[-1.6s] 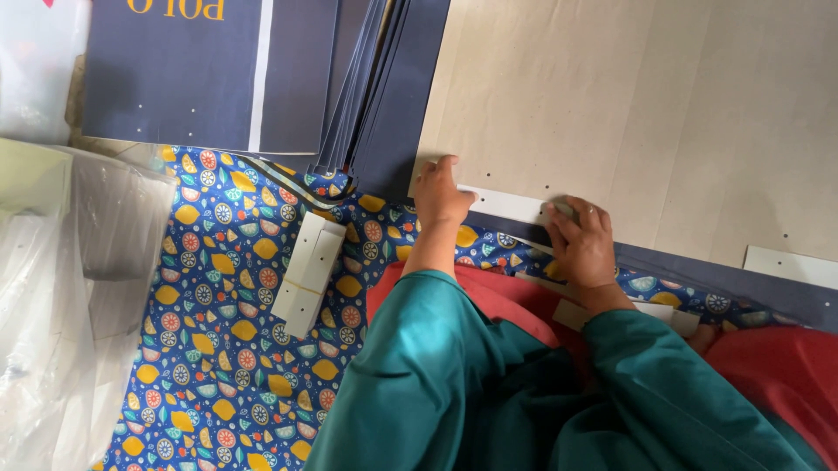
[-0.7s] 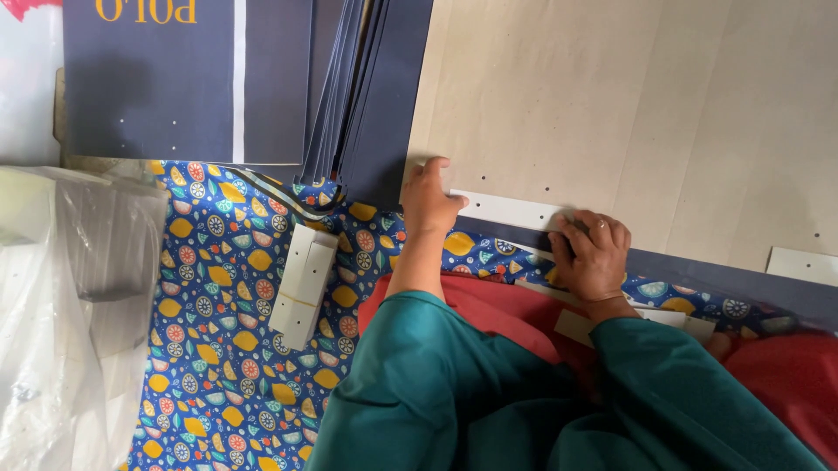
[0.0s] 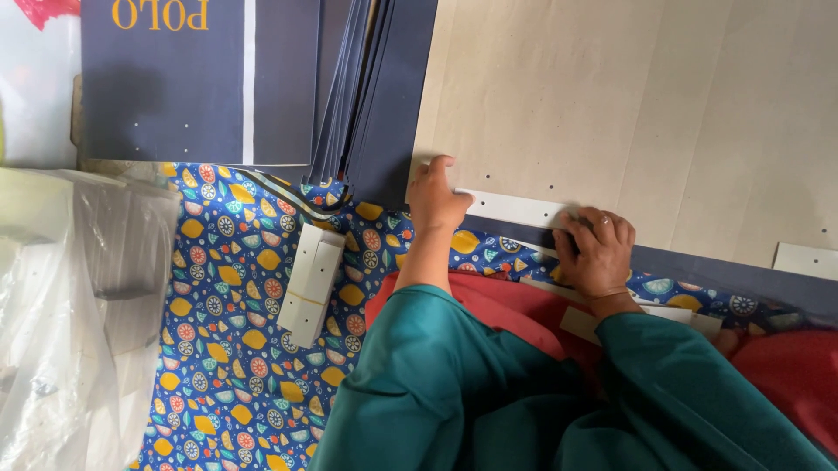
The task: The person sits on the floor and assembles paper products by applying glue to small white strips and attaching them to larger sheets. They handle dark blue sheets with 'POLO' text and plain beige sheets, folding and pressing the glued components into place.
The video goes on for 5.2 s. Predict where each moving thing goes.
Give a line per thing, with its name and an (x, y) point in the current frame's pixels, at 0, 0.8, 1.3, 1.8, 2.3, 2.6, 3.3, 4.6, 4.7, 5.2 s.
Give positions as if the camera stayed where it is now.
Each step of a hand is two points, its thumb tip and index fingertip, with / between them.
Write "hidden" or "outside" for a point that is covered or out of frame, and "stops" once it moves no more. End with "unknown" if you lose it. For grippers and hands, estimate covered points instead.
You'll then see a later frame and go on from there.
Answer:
left hand: (465, 196)/(450, 163) (466, 194)/(465, 176) (492, 245)/(508, 201) (493, 248)/(509, 200) (497, 250)/(509, 201) (493, 253)/(504, 203) (494, 250)/(512, 205) (488, 235)/(503, 192) (488, 236)/(504, 193) (489, 244)/(504, 195)
right hand: (558, 228)/(563, 218) (558, 228)/(563, 217) (560, 230)/(560, 213) (563, 230)/(560, 207) (561, 232)/(560, 209) (562, 232)/(561, 207) (525, 247)/(539, 205) (522, 240)/(520, 208) (525, 236)/(527, 203) (539, 258)/(560, 210)

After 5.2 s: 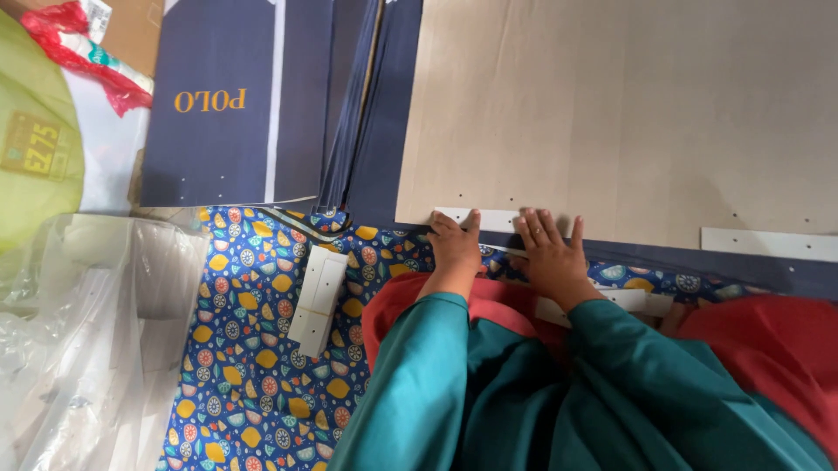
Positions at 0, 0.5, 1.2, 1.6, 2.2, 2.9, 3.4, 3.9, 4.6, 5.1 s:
large paper bag sheet, beige on one side and navy with POLO text on the other: (626, 113) (626, 113) (663, 116) (666, 111) (677, 52) (691, 76) (630, 91) (622, 85) (619, 65) (613, 77)
white card strip with two holes: (488, 220) (485, 220) (481, 217) (470, 204) (448, 78) (459, 19) outside outside outside outside
left hand: (466, 255)/(475, 214) (498, 261)/(490, 225) (586, 261)/(588, 220) (645, 267)/(631, 223) (671, 203)/(641, 159) (657, 240)/(661, 185) (552, 240)/(540, 239) (502, 213)/(470, 200) (566, 233)/(576, 195) (533, 215)/(544, 181)
right hand: (508, 262)/(520, 221) (505, 263)/(516, 223) (807, 268)/(836, 251) (822, 268)/outside outside (753, 285)/(754, 258) (616, 289)/(617, 268) (639, 246)/(645, 203) (606, 222)/(618, 167) (611, 217)/(619, 175)

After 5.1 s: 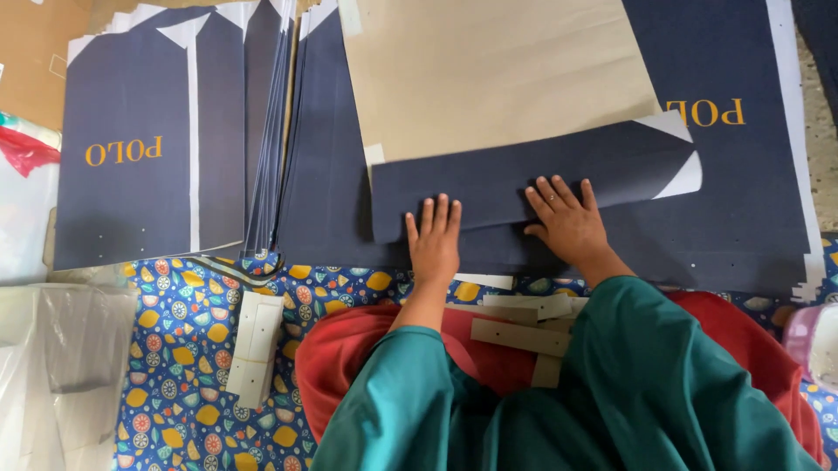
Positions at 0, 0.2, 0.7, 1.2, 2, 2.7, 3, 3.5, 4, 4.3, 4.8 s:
large paper bag sheet, beige on one side and navy with POLO text on the other: (511, 98) (510, 94) (505, 99) (504, 100) (505, 107) (507, 110) (506, 119) (504, 114) (506, 124) (507, 119) (508, 95)
left hand: (453, 236)/(458, 203) (444, 234)/(440, 205) (453, 233)/(437, 211) (437, 224)/(414, 209) (445, 233)/(403, 211) (444, 232)/(402, 211) (447, 230)/(405, 210) (444, 232)/(404, 209) (402, 241)/(338, 215) (391, 246)/(334, 214) (407, 250)/(406, 219)
right hand: (527, 231)/(528, 190) (535, 226)/(538, 188) (538, 227)/(539, 194) (537, 227)/(540, 195) (456, 231)/(460, 203) (641, 203)/(664, 184) (528, 244)/(561, 196) (504, 246)/(529, 211) (535, 240)/(567, 209) (534, 240)/(567, 207) (554, 232)/(571, 211)

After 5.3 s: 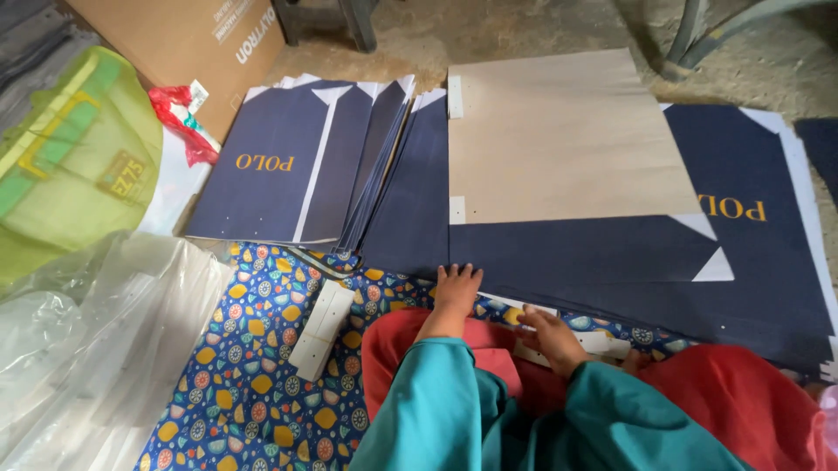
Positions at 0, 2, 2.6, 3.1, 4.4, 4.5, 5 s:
large paper bag sheet, beige on one side and navy with POLO text on the other: (570, 167) (617, 174) (652, 224) (644, 231) stops
white card strip with two holes: (456, 97) (563, 261) (661, 318) (656, 326) (654, 320) stops
left hand: (472, 292)/(481, 272) (520, 287)/(526, 269) (560, 335)/(574, 306) (550, 331)/(567, 305) (606, 356)/(614, 325) stops
right hand: (526, 307)/(526, 311) (743, 266)/(746, 245) (736, 304)/(719, 296) (717, 318)/(691, 309) (705, 315)/(696, 308) (704, 316)/(695, 309) (676, 307)/(696, 307)

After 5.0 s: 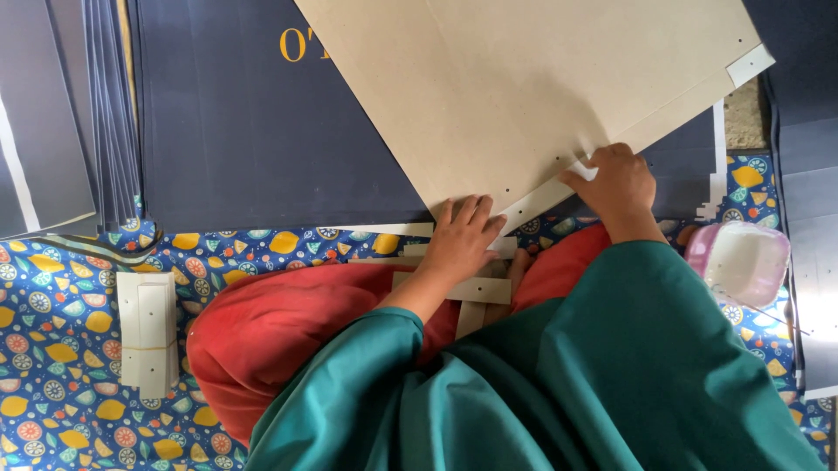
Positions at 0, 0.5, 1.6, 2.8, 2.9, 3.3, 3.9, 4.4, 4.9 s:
large paper bag sheet, beige on one side and navy with POLO text on the other: (528, 82) (530, 83) (530, 74) (511, 73) (519, 73) (523, 70) (531, 69) (527, 85) (527, 86)
white card strip with two holes: (545, 198) (547, 198) hidden hidden hidden hidden hidden (494, 204) (489, 207)
left hand: (496, 256)/(503, 221) (498, 249)/(501, 211) (428, 216)/(429, 209) (446, 198)/(430, 189) (447, 198)/(431, 189) (453, 201)/(433, 192) (452, 202)/(436, 191) (444, 255)/(444, 221) (445, 251)/(445, 223)
right hand: (570, 174)/(590, 167) (576, 180)/(582, 165) (517, 182)/(523, 175) (521, 174)/(540, 165) (519, 176)/(538, 166) (521, 176)/(547, 165) (506, 189)/(531, 142) (539, 224)/(529, 192) (544, 219)/(532, 192)

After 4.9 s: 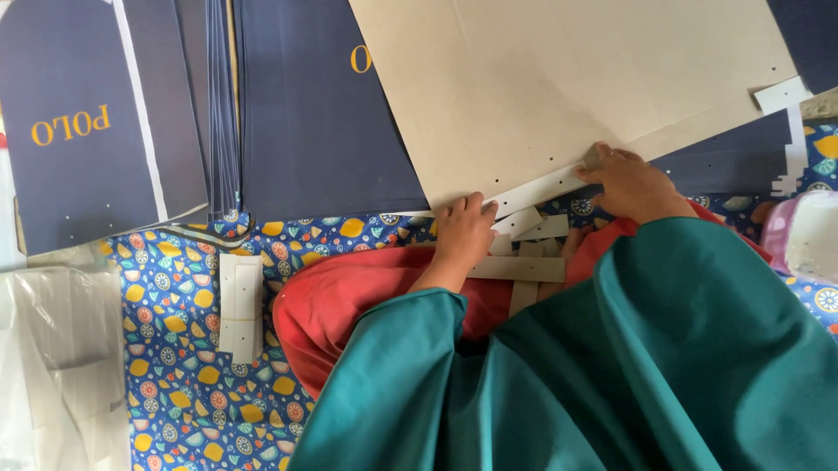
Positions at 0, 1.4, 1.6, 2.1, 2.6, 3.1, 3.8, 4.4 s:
large paper bag sheet, beige on one side and navy with POLO text on the other: (570, 72) (566, 73) (567, 70) (571, 50) (481, 105) (393, 120) (491, 100) (478, 84)
white card strip with two holes: (537, 191) (538, 192) (540, 191) (547, 196) (513, 240) hidden hidden hidden
left hand: (494, 234)/(493, 207) (481, 230)/(495, 209) (481, 231)/(497, 210) (443, 183)/(426, 179) (387, 253)/(380, 256) (461, 242)/(455, 228) (401, 215)/(388, 170) (381, 163)/(320, 141)
right hand: (593, 201)/(580, 176) (598, 200)/(577, 174) (597, 198)/(578, 173) (579, 206)/(586, 158) (552, 225)/(521, 201) (549, 226)/(532, 189) (658, 64)/(684, 54) (547, 192)/(536, 145)

